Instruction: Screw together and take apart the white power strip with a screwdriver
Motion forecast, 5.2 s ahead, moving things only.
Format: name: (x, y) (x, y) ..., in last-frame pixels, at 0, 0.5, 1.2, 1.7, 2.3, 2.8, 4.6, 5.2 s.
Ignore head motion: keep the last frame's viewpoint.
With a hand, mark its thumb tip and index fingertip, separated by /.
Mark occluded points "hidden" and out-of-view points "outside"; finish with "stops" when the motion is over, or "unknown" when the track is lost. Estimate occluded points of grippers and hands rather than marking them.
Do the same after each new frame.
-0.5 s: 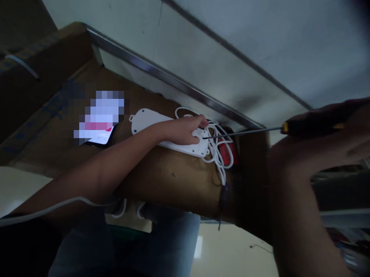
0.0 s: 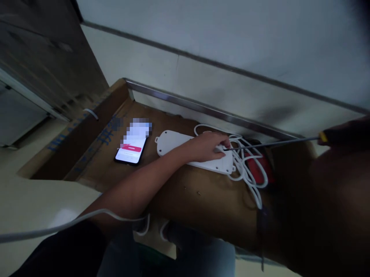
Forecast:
black and yellow screwdriver: (344, 136) (335, 135) (340, 134) (339, 134) (334, 127) (327, 128) (281, 94) (296, 100)
left hand: (223, 154)/(229, 149) (225, 156)/(229, 151) (222, 150)/(222, 151) (221, 148)/(223, 150) (219, 146)/(222, 146) (210, 140)/(226, 141) (237, 133)/(226, 141) (231, 139)/(229, 142)

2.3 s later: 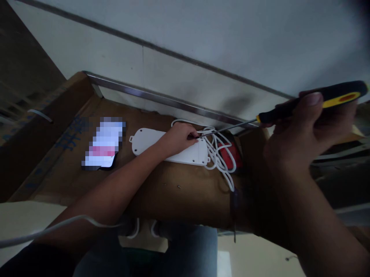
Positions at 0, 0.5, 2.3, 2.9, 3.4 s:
black and yellow screwdriver: (275, 115) (271, 116) (235, 88) (244, 93) (241, 90)
left hand: (195, 140)/(198, 140) (185, 135)/(200, 135) (206, 126)/(199, 134) (203, 133)/(202, 135) (196, 151)/(196, 138)
right hand: (316, 98)/(306, 105) (313, 100)/(302, 106) (236, 59)/(262, 46) (271, 54)/(280, 53) (286, 44)/(269, 43)

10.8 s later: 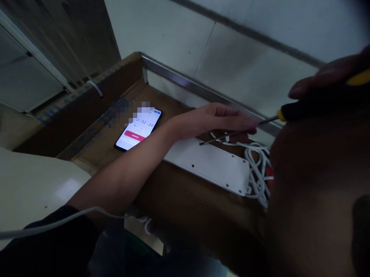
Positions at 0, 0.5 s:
black and yellow screwdriver: (292, 112) (310, 87)
left hand: (259, 121)/(247, 137) (249, 139)/(238, 142)

